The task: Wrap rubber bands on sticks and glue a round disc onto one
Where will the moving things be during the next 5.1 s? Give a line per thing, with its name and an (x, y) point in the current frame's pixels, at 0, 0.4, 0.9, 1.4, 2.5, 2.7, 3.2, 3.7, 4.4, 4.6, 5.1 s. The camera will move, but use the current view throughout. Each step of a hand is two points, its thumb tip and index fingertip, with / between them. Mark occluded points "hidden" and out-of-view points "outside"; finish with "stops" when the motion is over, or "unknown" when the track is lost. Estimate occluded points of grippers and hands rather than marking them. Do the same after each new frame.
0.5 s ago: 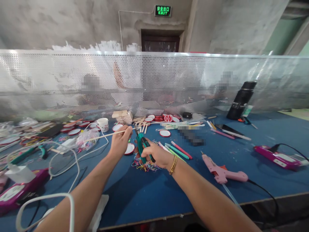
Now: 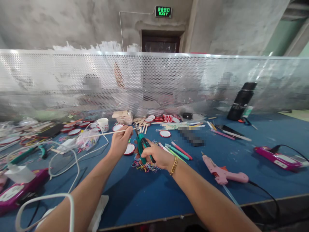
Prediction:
green-handled cutting pliers: (142, 142) (142, 142) (143, 143) (144, 142) (149, 133) (162, 132) stops
long thin wooden stick: (113, 133) (114, 133) (114, 133) (114, 134) (112, 135) (114, 134) (117, 129) (121, 126) hidden hidden hidden
short wooden stick piece: hidden hidden hidden hidden hidden hidden hidden (146, 129) (140, 133) stops
left hand: (132, 127)/(131, 137) (133, 127)/(132, 136) (133, 128)/(132, 137) (133, 128)/(133, 134) (134, 129)/(134, 135) (134, 130)/(134, 136) (131, 127)/(134, 136) (134, 128)/(135, 134) (137, 132)/(137, 128) (142, 136)/(142, 131) (141, 136)/(140, 131)
right hand: (142, 156)/(138, 145) (142, 155)/(139, 145) (142, 154)/(140, 146) (143, 153)/(140, 143) (145, 135)/(151, 129) (144, 123)/(144, 127) (139, 135)/(141, 141) (145, 132)/(142, 128) (144, 132)/(143, 134) (139, 133)/(140, 134) (140, 132)/(143, 133)

